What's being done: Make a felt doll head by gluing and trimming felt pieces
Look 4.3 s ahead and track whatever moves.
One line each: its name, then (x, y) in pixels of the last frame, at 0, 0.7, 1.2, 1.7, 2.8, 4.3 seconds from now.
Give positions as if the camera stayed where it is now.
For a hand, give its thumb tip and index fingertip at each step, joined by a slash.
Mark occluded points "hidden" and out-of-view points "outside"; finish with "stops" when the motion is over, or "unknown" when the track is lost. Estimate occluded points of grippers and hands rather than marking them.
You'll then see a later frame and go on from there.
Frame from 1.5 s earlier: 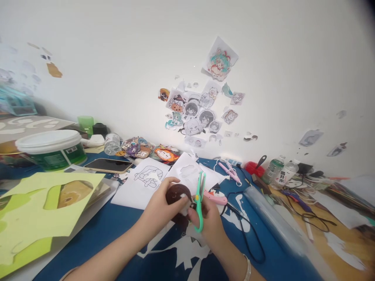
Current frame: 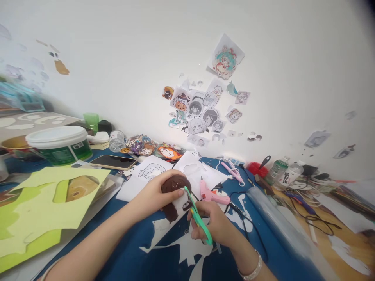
brown and white felt doll head: (176, 194) (178, 195) (180, 196) (182, 197) (183, 197) (184, 200)
green scissors: (194, 209) (195, 208) (198, 209) (200, 208) stops
right hand: (188, 235)/(188, 223) (187, 233)/(187, 218) (188, 233)/(187, 215) (187, 232)/(189, 214) (196, 232)/(189, 210) (188, 226)/(189, 212)

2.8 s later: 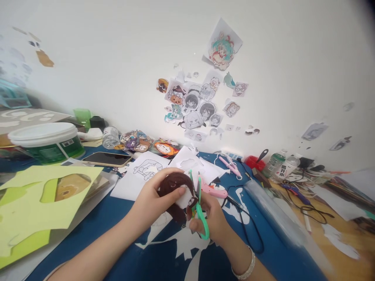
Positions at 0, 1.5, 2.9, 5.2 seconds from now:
brown and white felt doll head: (178, 194) (178, 196) (175, 189) (162, 189)
green scissors: (198, 203) (193, 201) (203, 202) (184, 208)
left hand: (184, 185)/(182, 174) (185, 188)/(185, 178) (184, 183)/(181, 173) (171, 178)/(172, 164)
right hand: (190, 228)/(185, 206) (183, 222)/(184, 208) (191, 223)/(185, 210) (181, 221)/(186, 205)

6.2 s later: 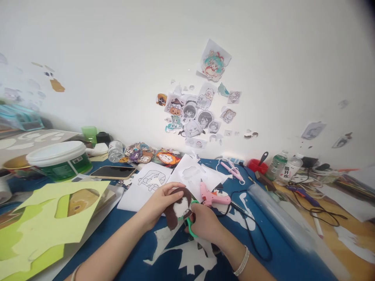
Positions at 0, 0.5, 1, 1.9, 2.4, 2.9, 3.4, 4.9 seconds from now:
brown and white felt doll head: (179, 206) (188, 222) (180, 203) (181, 209) (181, 212) (179, 208) stops
green scissors: (189, 221) (191, 198) (187, 216) stops
pink hot glue gun: (212, 197) (212, 197) (212, 197) (212, 197) (209, 193) (208, 195) (219, 179) (206, 193)
left hand: (184, 191)/(184, 188) (195, 211)/(193, 205) (182, 194)/(181, 187) (185, 199)/(183, 205) (185, 195)/(183, 202) (183, 191)/(179, 198) stops
right hand: (191, 229)/(192, 223) (187, 227)/(178, 215) (190, 204)/(193, 204) (191, 203)/(189, 204) (206, 194)/(202, 192) (216, 201)/(209, 193) (217, 182)/(215, 184) (204, 194)/(209, 201)

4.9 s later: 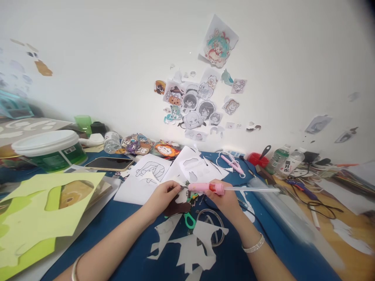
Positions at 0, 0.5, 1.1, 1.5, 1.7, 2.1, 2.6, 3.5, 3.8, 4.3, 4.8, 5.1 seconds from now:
brown and white felt doll head: (179, 201) (179, 201) (180, 203) (179, 204) (178, 205) (177, 208) (178, 211) (178, 209) (179, 208) (176, 203) (175, 203) (177, 206)
pink hot glue gun: (207, 187) (211, 187) (211, 183) (211, 181) (210, 181) (209, 182) (210, 181) (217, 174) stops
left hand: (185, 184)/(181, 193) (184, 183)/(180, 192) (187, 185)/(183, 194) (186, 183)/(183, 193) (186, 186)/(181, 189) (188, 191)/(181, 191) (187, 196)/(182, 192) (186, 196)/(182, 192) (185, 194)/(182, 191) (184, 190)/(179, 188) (184, 191)/(179, 188) (183, 194)/(181, 190)
right hand: (205, 188)/(210, 194) (206, 188)/(210, 193) (209, 182)/(211, 190) stops

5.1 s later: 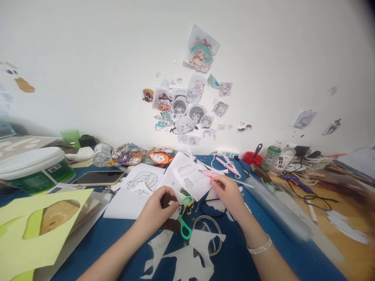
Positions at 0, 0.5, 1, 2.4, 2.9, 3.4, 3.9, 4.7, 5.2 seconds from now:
brown and white felt doll head: (171, 217) (178, 215) (181, 198) (183, 196) (164, 186) (160, 185) (167, 191) (168, 196) (167, 195)
green scissors: (183, 210) (183, 210) (183, 210) (183, 210) (179, 214) (183, 204) (188, 202) (195, 194) (190, 199)
left hand: (177, 203)/(174, 199) (178, 204)/(179, 200) (177, 195)/(176, 189) (183, 195)/(182, 194) (162, 180)/(163, 179) (158, 178)/(160, 175) (166, 182)/(168, 181) (173, 191)/(172, 184) (170, 188)/(171, 184)
right hand: (213, 184)/(211, 185) (189, 207)/(182, 203) (192, 192)/(190, 198) (190, 196)/(193, 199) (190, 223)/(183, 206) (191, 206)/(192, 208) (191, 212)/(193, 201) (194, 211)/(186, 212) (188, 213)/(183, 213)

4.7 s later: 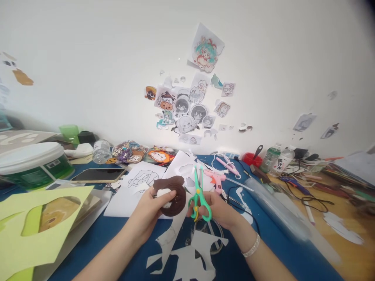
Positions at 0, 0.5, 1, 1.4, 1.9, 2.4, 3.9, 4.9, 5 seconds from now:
green scissors: (199, 193) (193, 198) (191, 205) (191, 205) (189, 203) (191, 200) (191, 203) (191, 209) (191, 208)
right hand: (199, 210)/(189, 211) (192, 212)/(186, 212) (189, 221)/(186, 219) (183, 219)/(186, 220) (186, 220)/(190, 224) (187, 213)/(190, 219) (188, 221)/(191, 222) (183, 227)/(187, 225) (182, 226)/(188, 225)

